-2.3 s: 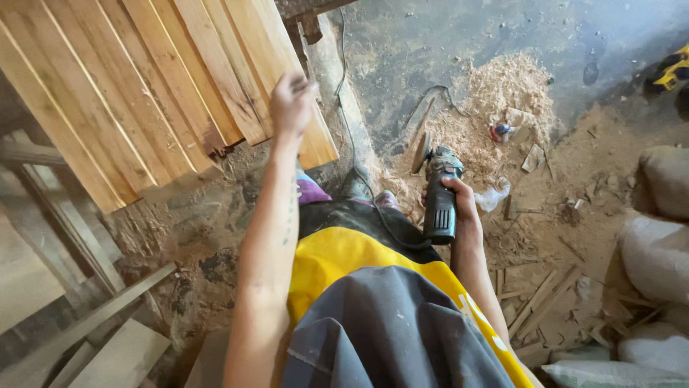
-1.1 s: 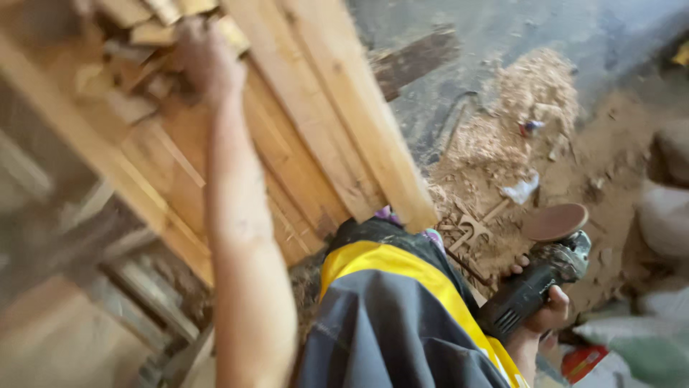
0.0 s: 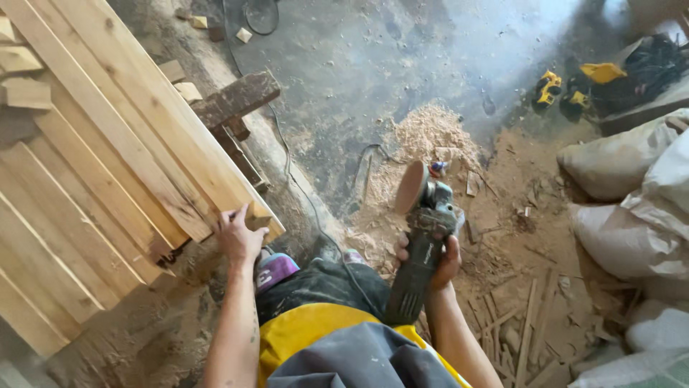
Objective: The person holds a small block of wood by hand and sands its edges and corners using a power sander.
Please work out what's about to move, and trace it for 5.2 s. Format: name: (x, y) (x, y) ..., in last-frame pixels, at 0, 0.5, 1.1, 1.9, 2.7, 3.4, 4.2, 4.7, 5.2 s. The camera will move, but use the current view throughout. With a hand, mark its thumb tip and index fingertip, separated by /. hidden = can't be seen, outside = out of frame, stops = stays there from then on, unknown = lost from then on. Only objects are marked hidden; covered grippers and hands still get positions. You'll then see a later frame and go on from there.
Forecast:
angle grinder with sanding disc: (423, 246) (424, 245) (401, 251) (343, 228) (341, 227) (341, 229) (347, 225) (334, 230) (335, 230)
small pyramid-shaped wood block: (256, 222) (277, 207) (300, 208) (297, 226) stops
left hand: (267, 229)/(247, 204) (286, 226)/(267, 202) (304, 227)/(285, 207) (305, 239)/(282, 221) (305, 239)/(283, 221) (301, 239)/(281, 220) (303, 243)/(274, 227) (300, 245)/(282, 226) (300, 243)/(280, 226)
right hand: (457, 236)/(409, 221) (471, 226)/(418, 218) (427, 238)/(402, 239) (342, 224)/(339, 230) (339, 220)/(338, 227) (337, 218)/(336, 228) (346, 212)/(342, 226) (329, 218)/(327, 231) (332, 220)/(331, 230)

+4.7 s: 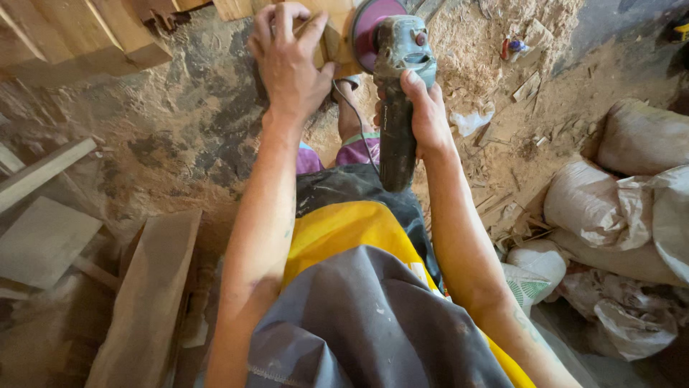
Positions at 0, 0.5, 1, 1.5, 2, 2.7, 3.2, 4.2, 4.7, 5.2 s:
angle grinder with sanding disc: (398, 92) (400, 91) (417, 96) (410, 91) (405, 89) (414, 88) (420, 88) (394, 86) (400, 86) (415, 98)
small pyramid-shaped wood block: (339, 41) (338, 37) (338, 40) (344, 36) (343, 38) (348, 32) (331, 24) (336, 33) (338, 32) (332, 33)
left hand: (331, 65)/(324, 18) (333, 64)/(322, 17) (308, 52)/outside (335, 63)/(327, 16) (335, 61)/(330, 20) (328, 60)/(331, 18) (341, 64)/(300, 18) (327, 60)/(317, 12) (326, 61)/(317, 14) (310, 51)/(311, 2)
right hand: (408, 72)/(387, 81) (409, 78)/(391, 82) (440, 76)/(409, 88) (427, 75)/(400, 84) (414, 74)/(397, 79) (430, 64)/(407, 80) (447, 68)/(410, 81) (405, 71)/(387, 79) (415, 74)/(393, 81) (436, 76)/(408, 87)

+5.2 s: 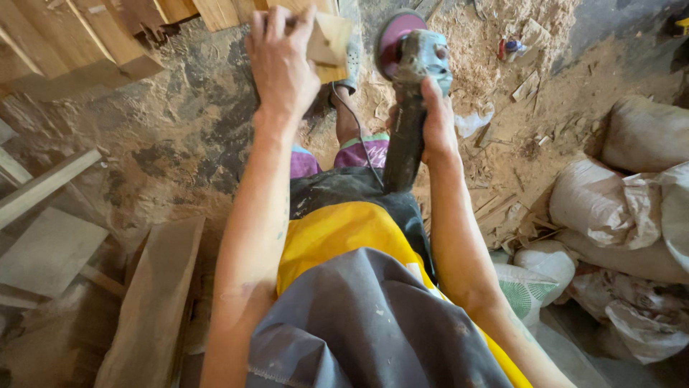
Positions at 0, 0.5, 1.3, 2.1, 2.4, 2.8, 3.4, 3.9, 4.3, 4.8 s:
angle grinder with sanding disc: (411, 99) (402, 93) (407, 93) (413, 95) (412, 96) (397, 90) (404, 94) (417, 88) (413, 87) (382, 84)
left hand: (307, 57)/(307, 9) (324, 61)/(298, 20) (326, 65)/(306, 22) (333, 66)/(302, 26) (340, 73)/(309, 10) (330, 60)/(320, 12) (330, 62)/(323, 12) (334, 64)/(317, 17) (330, 73)/(311, 21) (318, 56)/(309, 6)
right hand: (431, 77)/(404, 89) (419, 78)/(394, 87) (420, 72)/(400, 83) (430, 79)/(404, 86) (430, 78)/(402, 85) (406, 75)/(388, 83) (411, 77)/(395, 84) (434, 65)/(410, 78) (430, 69)/(406, 76) (389, 70)/(373, 78)

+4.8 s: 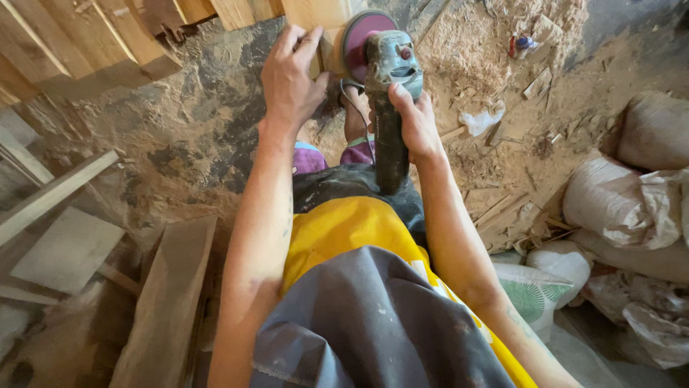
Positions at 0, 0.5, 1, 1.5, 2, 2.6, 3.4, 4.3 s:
angle grinder with sanding disc: (389, 99) (403, 97) (395, 101) (428, 112) (421, 128) (401, 120) (393, 126) (403, 123)
small pyramid-shaped wood block: (335, 51) (340, 52) (338, 51) (335, 53) (342, 50) (320, 54) (324, 58) (311, 68)
left hand: (327, 74)/(318, 28) (331, 75)/(318, 31) (331, 75)/(317, 33) (339, 89)/(315, 62) (344, 74)/(326, 29) (323, 77)/(311, 37) (322, 80)/(313, 43) (305, 76)/(285, 67)
right hand: (395, 86)/(380, 93) (409, 78)/(393, 88) (403, 85)/(388, 90) (425, 119)/(418, 107) (412, 141)/(413, 124) (401, 118)/(407, 90) (388, 111)/(385, 94) (403, 111)/(405, 95)

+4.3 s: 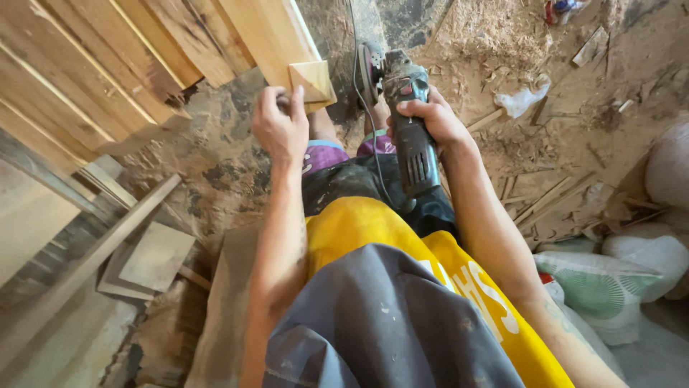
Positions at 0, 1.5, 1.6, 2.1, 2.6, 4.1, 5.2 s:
angle grinder with sanding disc: (407, 119) (400, 119) (399, 117) (404, 134) (419, 115) (398, 111) (408, 122)
small pyramid-shaped wood block: (310, 82) (326, 75) (324, 73) (322, 74) (321, 78) (328, 78) (327, 75)
left hand: (305, 91)/(287, 86) (317, 95)/(316, 62) (319, 96)/(315, 63) (326, 98)/(314, 64) (317, 104)/(304, 66) (323, 94)/(314, 67) (324, 104)/(310, 64)
right hand: (404, 108)/(405, 90) (393, 105)/(390, 92) (390, 104)/(386, 91) (396, 123)/(392, 111) (415, 104)/(415, 91) (390, 98)/(387, 88) (402, 111)/(399, 96)

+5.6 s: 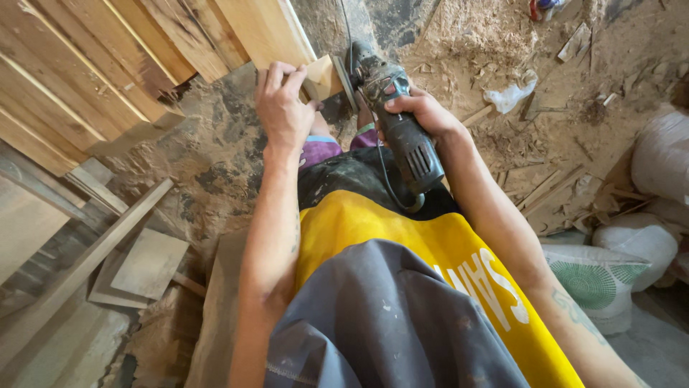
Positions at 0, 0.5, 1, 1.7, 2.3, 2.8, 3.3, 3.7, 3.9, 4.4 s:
angle grinder with sanding disc: (395, 116) (396, 115) (401, 130) (428, 111) (441, 97) (441, 116) (421, 142) (381, 156) (395, 163) (420, 170)
small pyramid-shaped wood block: (322, 78) (323, 82) (319, 82) (299, 76) (295, 65) hidden hidden hidden hidden hidden
left hand: (319, 103)/(306, 67) (311, 93)/(308, 72) (318, 101)/(307, 73) (290, 99)/(300, 80) (257, 84)/(307, 43) outside outside outside outside outside
right hand: (392, 107)/(386, 91) (390, 102)/(385, 91) (391, 114)/(384, 109) (432, 95)/(419, 90) (451, 79)/(428, 78) (454, 100)/(433, 96) (435, 150)/(414, 124) (397, 165)/(379, 147) (400, 188)/(375, 156) (482, 209)/(428, 132)

